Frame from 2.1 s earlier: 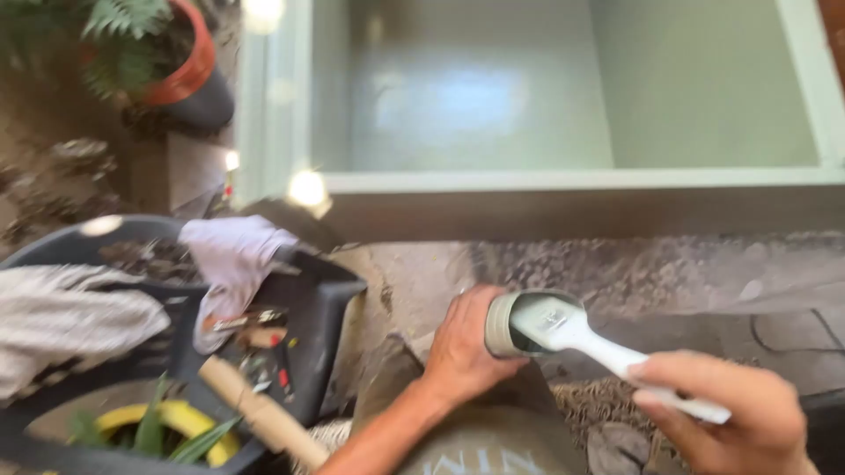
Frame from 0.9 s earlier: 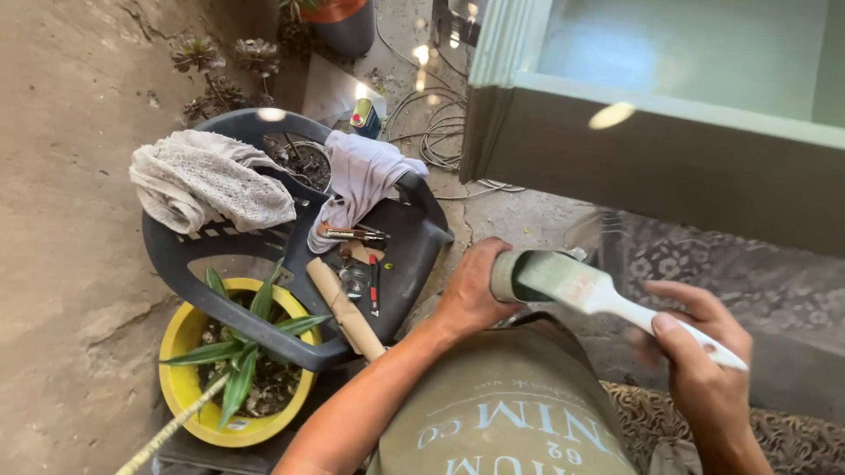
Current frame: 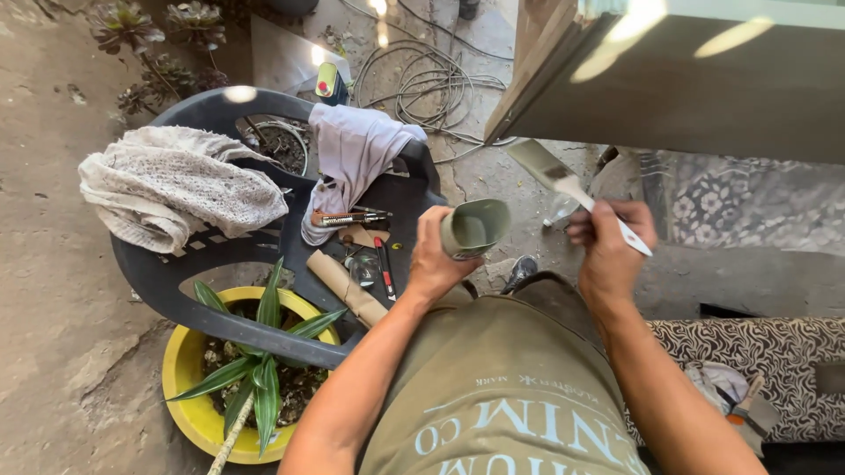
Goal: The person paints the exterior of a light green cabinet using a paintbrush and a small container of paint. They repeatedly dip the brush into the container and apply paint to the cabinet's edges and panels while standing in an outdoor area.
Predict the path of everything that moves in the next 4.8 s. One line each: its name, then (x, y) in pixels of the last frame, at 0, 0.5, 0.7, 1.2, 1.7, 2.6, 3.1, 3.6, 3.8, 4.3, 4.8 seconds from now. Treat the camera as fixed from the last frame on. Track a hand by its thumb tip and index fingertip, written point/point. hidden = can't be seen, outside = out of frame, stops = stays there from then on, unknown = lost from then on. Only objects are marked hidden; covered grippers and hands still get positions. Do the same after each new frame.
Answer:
white-handled paintbrush: (577, 193) (596, 188) (557, 177) (583, 174) (600, 169) (567, 170) (657, 169) (627, 184) (685, 179) (743, 182) (681, 135)
small container of green paint: (475, 228) (440, 243) (442, 243) (449, 242) (450, 240) (431, 239) (422, 234) (428, 228) (430, 227) (427, 224) (424, 224)
left hand: (481, 262)/(452, 211) (453, 272)/(414, 225) (454, 272)/(417, 224) (459, 271)/(424, 221) (460, 270)/(423, 220) (443, 267)/(405, 222) (439, 261)/(396, 216) (443, 257)/(404, 210) (446, 255)/(405, 207) (442, 251)/(400, 205) (441, 251)/(397, 205)
right hand: (600, 200)/(606, 204) (619, 196)/(629, 202) (574, 184)/(582, 184) (606, 179)/(608, 188) (629, 183)/(633, 189) (555, 191)/(564, 196) (628, 204)/(659, 234) (614, 206)/(627, 226) (682, 231)/(676, 275) (731, 209)/(721, 239) (672, 216)/(656, 112)

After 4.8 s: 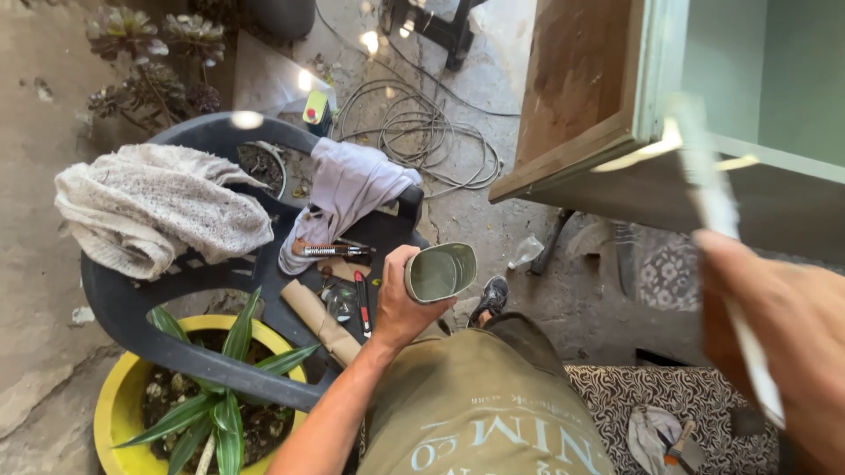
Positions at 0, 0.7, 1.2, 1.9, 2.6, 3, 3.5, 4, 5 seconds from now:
white-handled paintbrush: (725, 244) (656, 255) (713, 241) (701, 270) (636, 247) (600, 287) (512, 282) (492, 269) (513, 271)
small container of green paint: (440, 272) (440, 269) (445, 269) (441, 267) (444, 270) (436, 276) (431, 285) (431, 285) (422, 287)
left hand: (452, 299)/(416, 251) (453, 298)/(416, 248) (456, 296)/(419, 249) (454, 290)/(418, 242) (456, 295)/(421, 246) (452, 297)/(411, 254) (447, 304)/(405, 263) (449, 303)/(409, 261) (439, 308)/(398, 263)
right hand: (709, 306)/(710, 225) (653, 277)/(652, 262) (705, 272)/(704, 245) (710, 310)/(708, 300) (637, 276)/(636, 263) (600, 307)/(591, 296) (544, 297)/(515, 283) (498, 278)/(482, 279) (522, 279)/(502, 280)

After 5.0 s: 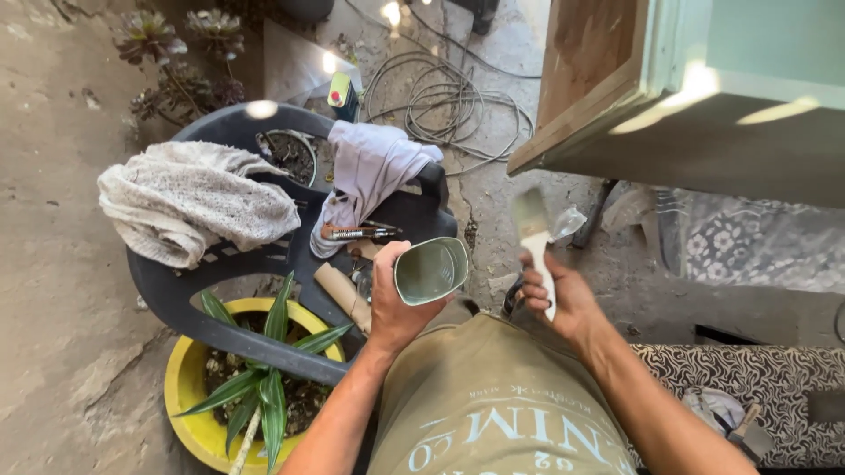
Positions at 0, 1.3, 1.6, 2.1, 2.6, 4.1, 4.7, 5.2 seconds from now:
white-handled paintbrush: (536, 248) (562, 253) (526, 236) (515, 244) (507, 240) (548, 242) (539, 235) (554, 245)
small container of green paint: (430, 270) (438, 266) (438, 266) (432, 272) (421, 279) (410, 287) stops
left hand: (450, 291)/(404, 248) (459, 286)/(413, 239) (461, 288)/(415, 240) (457, 294)/(409, 247) (451, 299)/(400, 255) (438, 305)/(387, 263) stops
right hand: (545, 256)/(524, 258) (572, 260)/(550, 269) (537, 245)/(518, 250) (523, 249)/(503, 253) (504, 248)/(489, 250) (544, 260)/(529, 257) (542, 244)/(526, 246) (559, 257)/(542, 257)

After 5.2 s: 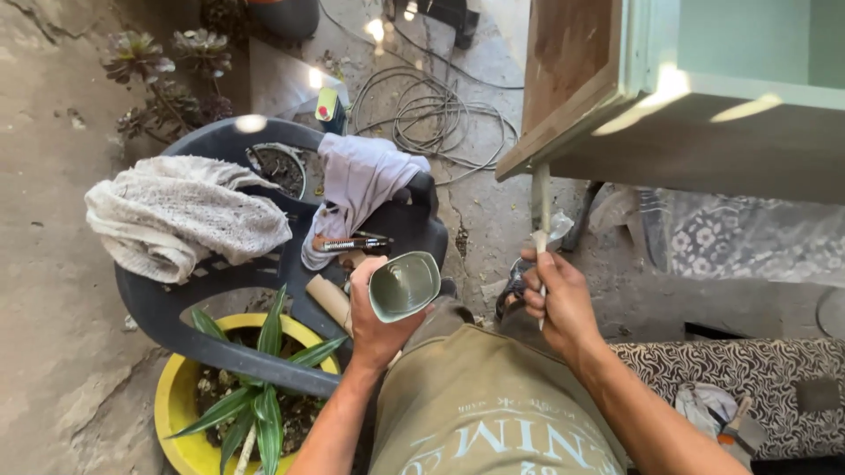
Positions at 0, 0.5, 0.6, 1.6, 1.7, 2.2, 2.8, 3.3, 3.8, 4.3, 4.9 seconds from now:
white-handled paintbrush: (541, 241) (588, 223) (576, 228) (541, 215) (553, 224) (588, 202) (595, 253) (556, 265) (642, 234) (585, 231) (598, 212)
small container of green paint: (404, 286) (406, 286) (405, 284) (421, 285) (421, 285) (432, 273) (436, 269) (421, 270) (418, 276) (432, 278) (456, 279)
left hand: (431, 304)/(379, 262) (432, 302)/(381, 262) (433, 301)/(381, 259) (449, 305)/(401, 257) (449, 306)/(400, 257) (458, 295)/(408, 247) (462, 294)/(414, 243) (447, 294)/(396, 248) (443, 299)/(390, 250) (456, 301)/(409, 250) (473, 302)/(435, 251)
right hand: (547, 253)/(530, 254) (595, 240)/(570, 237) (578, 253)/(559, 253) (552, 215)/(528, 223) (565, 229)/(541, 238) (601, 203)/(574, 210) (614, 267)/(577, 270) (564, 284)/(536, 284) (646, 250)/(611, 240) (596, 241)/(567, 238) (607, 222)/(577, 225)

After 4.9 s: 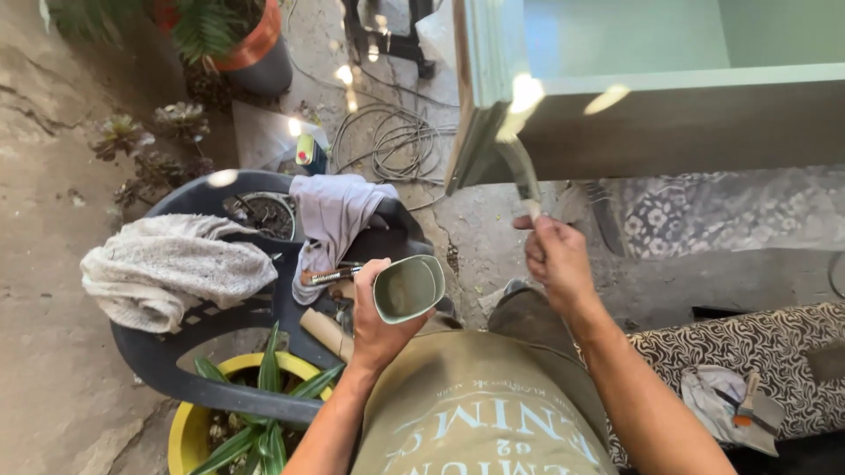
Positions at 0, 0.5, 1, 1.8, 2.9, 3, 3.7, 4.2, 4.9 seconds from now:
white-handled paintbrush: (532, 208) (671, 241) (690, 288) (629, 275) (572, 252) (549, 245) (611, 217) (739, 202) (650, 190)
small container of green paint: (408, 288) (490, 272) (558, 271) (560, 255) (473, 267) (462, 272) (449, 276) (421, 276) (433, 271)
left hand: (429, 307)/(383, 265) (494, 302)/(460, 245) (543, 297)/(527, 238) (544, 284)/(532, 226) (474, 286)/(449, 237) (463, 290)/(437, 244) (461, 298)/(431, 243) (442, 300)/(405, 242) (452, 294)/(419, 235)
right hand: (540, 216)/(517, 223) (719, 338)/(688, 268) (712, 311)/(692, 295) (641, 297)/(628, 282) (581, 276)/(577, 248) (560, 265)/(551, 243) (606, 228)/(606, 231) (725, 211)/(739, 201) (630, 234)/(620, 216)

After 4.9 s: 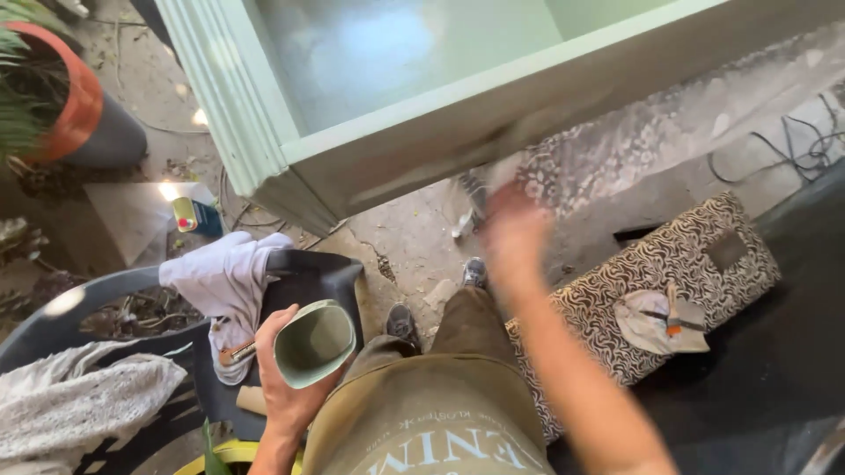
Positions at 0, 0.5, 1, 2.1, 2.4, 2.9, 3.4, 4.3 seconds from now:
white-handled paintbrush: (503, 178) (412, 218) (398, 240) (412, 253) (504, 218) (487, 230) (604, 172) (554, 179)
small container of green paint: (316, 343) (309, 358) (305, 364) (301, 372) (305, 370) (304, 372) (309, 371) (376, 311)
left hand: (348, 355)/(285, 313) (340, 368)/(274, 331) (337, 376)/(271, 338) (332, 373)/(264, 350) (335, 380)/(267, 350) (333, 374)/(265, 351) (342, 379)/(275, 344) (398, 335)/(351, 272)
right hand: (501, 225)/(486, 211) (430, 240)/(422, 222) (399, 249)/(392, 268) (421, 269)/(415, 252) (502, 228)/(500, 216) (487, 245)/(486, 236) (589, 192)/(593, 179) (547, 214)/(546, 197)

